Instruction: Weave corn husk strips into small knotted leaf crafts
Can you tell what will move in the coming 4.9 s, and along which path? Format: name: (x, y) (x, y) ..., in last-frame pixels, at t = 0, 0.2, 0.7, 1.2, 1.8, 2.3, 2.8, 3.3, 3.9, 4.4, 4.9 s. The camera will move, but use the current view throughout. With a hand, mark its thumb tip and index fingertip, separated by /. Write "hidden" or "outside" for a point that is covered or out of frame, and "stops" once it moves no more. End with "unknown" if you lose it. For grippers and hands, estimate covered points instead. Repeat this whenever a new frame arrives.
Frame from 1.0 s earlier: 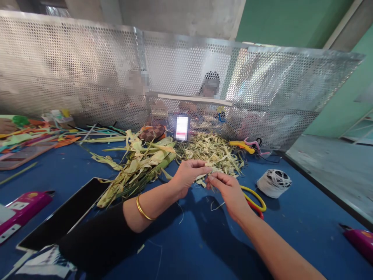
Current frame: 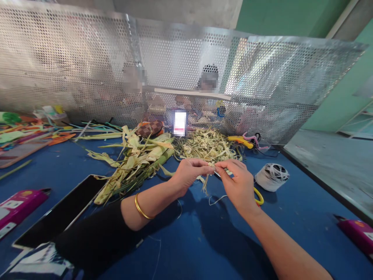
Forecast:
small knotted husk craft: (210, 170) (210, 170) (204, 170) (206, 172) (202, 175) (190, 208) hidden hidden hidden hidden hidden
corn husk leaf: hidden hidden hidden hidden hidden (189, 171) (189, 171) (194, 170) (212, 176) (214, 179) (212, 179)
left hand: (217, 169)/(212, 171) (215, 164)/(213, 173) (210, 160)/(208, 163) (215, 166)/(210, 170) (210, 161)/(205, 168) (192, 144)/(192, 146) (190, 156)/(192, 155) (181, 169)/(183, 172) (202, 171)/(197, 171) (209, 182)/(205, 180) (216, 184)/(209, 188)
right hand: (218, 167)/(214, 169) (216, 167)/(213, 169) (207, 171)/(209, 178) (206, 174)/(207, 182) (205, 176)/(205, 184) (203, 205)/(208, 214) (239, 182)/(242, 182) (225, 174)/(223, 164) (221, 180)/(228, 185) (221, 179)/(221, 177) (223, 173)/(221, 173)

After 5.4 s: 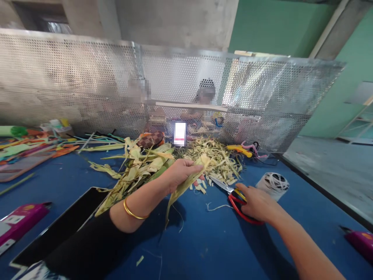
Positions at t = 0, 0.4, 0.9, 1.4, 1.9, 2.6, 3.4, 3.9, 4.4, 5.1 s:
scissors with red and yellow handles: (235, 197) (232, 186) (235, 196) (236, 198) (235, 196) (232, 193) (255, 203) stops
corn husk leaf: (188, 181) (180, 180) (183, 183) (186, 186) (186, 186) (186, 189) (198, 187) (202, 193) (198, 193) (195, 188)
left hand: (204, 167)/(205, 175) (198, 163)/(198, 167) (202, 169)/(200, 174) (205, 173)/(202, 178) (204, 173)/(203, 177) (206, 176)/(205, 180) (207, 166)/(205, 167) (210, 170)/(207, 175) (205, 165)/(203, 171) (197, 163)/(196, 169)
right hand: (248, 203)/(235, 188) (229, 193)/(227, 177) (224, 202)/(217, 186) (224, 202)/(217, 188) (224, 201)/(218, 190) (225, 193)/(223, 183) (203, 167)/(205, 171) (212, 169)/(213, 172) (217, 171)/(216, 174) (226, 175)/(221, 178)

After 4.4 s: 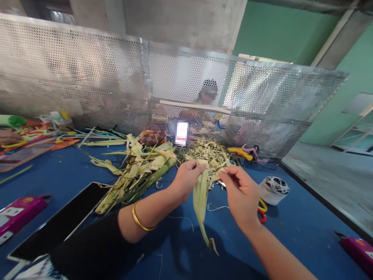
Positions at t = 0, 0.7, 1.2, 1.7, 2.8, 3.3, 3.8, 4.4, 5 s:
corn husk leaf: (201, 193) (198, 187) (192, 181) (187, 175) (195, 188) (193, 188) (186, 183) (171, 175) (196, 196)
narrow corn husk strip: (217, 175) (218, 180) (261, 178) (257, 165) (212, 190) (218, 180) (215, 178) (258, 162) (215, 188)
left hand: (208, 165)/(207, 171) (199, 163)/(199, 169) unknown
right hand: (221, 172)/(220, 175) (232, 176)/(226, 179) (292, 165)/(294, 168) (284, 156)/(286, 159) (220, 172)/(221, 177) (217, 177)/(223, 183) (222, 176)/(229, 183) (276, 155)/(283, 160) (224, 171)/(225, 175)

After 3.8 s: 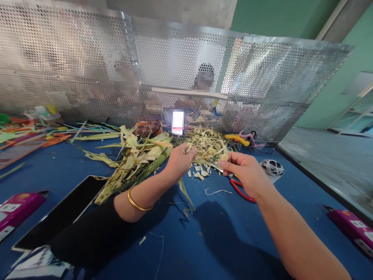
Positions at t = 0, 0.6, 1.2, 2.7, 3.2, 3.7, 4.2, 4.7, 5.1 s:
corn husk leaf: (183, 171) (168, 164) (192, 182) (192, 184) (190, 183) (185, 183) (195, 179) (207, 182) (205, 182)
narrow corn husk strip: (210, 163) (253, 145) (209, 173) (217, 170) (228, 164) (234, 162) (252, 234) (240, 237) (240, 237)
left hand: (195, 151)/(193, 156) (177, 146)/(177, 151) (220, 171)/(217, 181) (220, 173)/(220, 183) (221, 174)/(220, 184) (219, 172)/(214, 182) (200, 158)/(205, 159) (214, 167)/(210, 165) (209, 159)/(206, 163)
right hand: (218, 161)/(224, 168) (272, 138)/(278, 142) (219, 157)/(221, 160) (231, 146)/(227, 157) (244, 141)/(239, 152) (269, 135)/(259, 149) (221, 193)/(226, 202) (205, 179)/(208, 179) (202, 182)/(208, 187)

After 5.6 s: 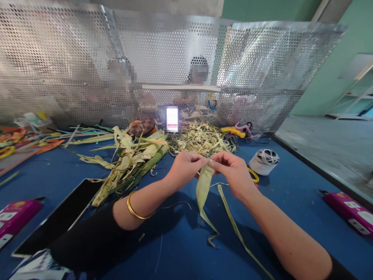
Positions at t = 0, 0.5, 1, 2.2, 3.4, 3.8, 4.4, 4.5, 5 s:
corn husk leaf: (203, 185) (203, 186) (202, 182) (208, 174) (191, 154) (195, 153) (203, 152) (206, 153) (208, 154)
wide corn husk strip: hidden hidden hidden (216, 156) (225, 161) (280, 143) (223, 155) (220, 157) (216, 157)
left hand: (208, 161)/(210, 168) (207, 161)/(207, 172) (210, 159)/(209, 167) (209, 162)/(209, 167) (192, 152)/(192, 158) unknown
right hand: (207, 163)/(211, 163) (210, 165)/(211, 166) (208, 161)/(213, 163) (209, 161)/(214, 166) (228, 157)/(230, 159) (280, 140)/(288, 146) (224, 151)/(227, 152) (220, 153)/(223, 154) (223, 152)/(226, 147)

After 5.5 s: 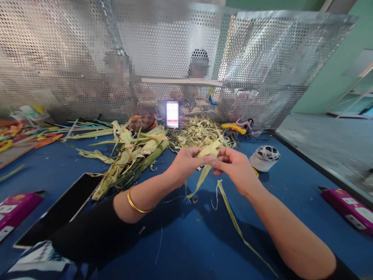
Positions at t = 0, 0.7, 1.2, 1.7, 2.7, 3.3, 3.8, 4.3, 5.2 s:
scissors with red and yellow handles: (254, 173) (254, 173) (254, 173) (254, 173) (254, 173) (254, 173) (254, 173) (254, 173) (232, 166)
corn husk leaf: (206, 152) (205, 148) (204, 148) (205, 148) (200, 144) (191, 138) (178, 135) (183, 137) (193, 140)
wide corn husk strip: (206, 168) (209, 172) (210, 173) (209, 173) (202, 171) (198, 168) (191, 157) (195, 157) (204, 159)
left hand: (214, 158)/(212, 161) (212, 156)/(209, 164) (212, 157)/(209, 164) (214, 157)/(209, 164) (208, 152)/(205, 161) (199, 147)/(197, 153) (186, 141)/(184, 146) unknown
right hand: (207, 162)/(213, 158) (213, 156)/(214, 158) (213, 156)/(215, 159) (212, 156)/(214, 159) (215, 159)/(216, 164) (213, 166)/(215, 172) (235, 210)/(237, 207) (247, 149)/(250, 155) (230, 167)/(226, 161)

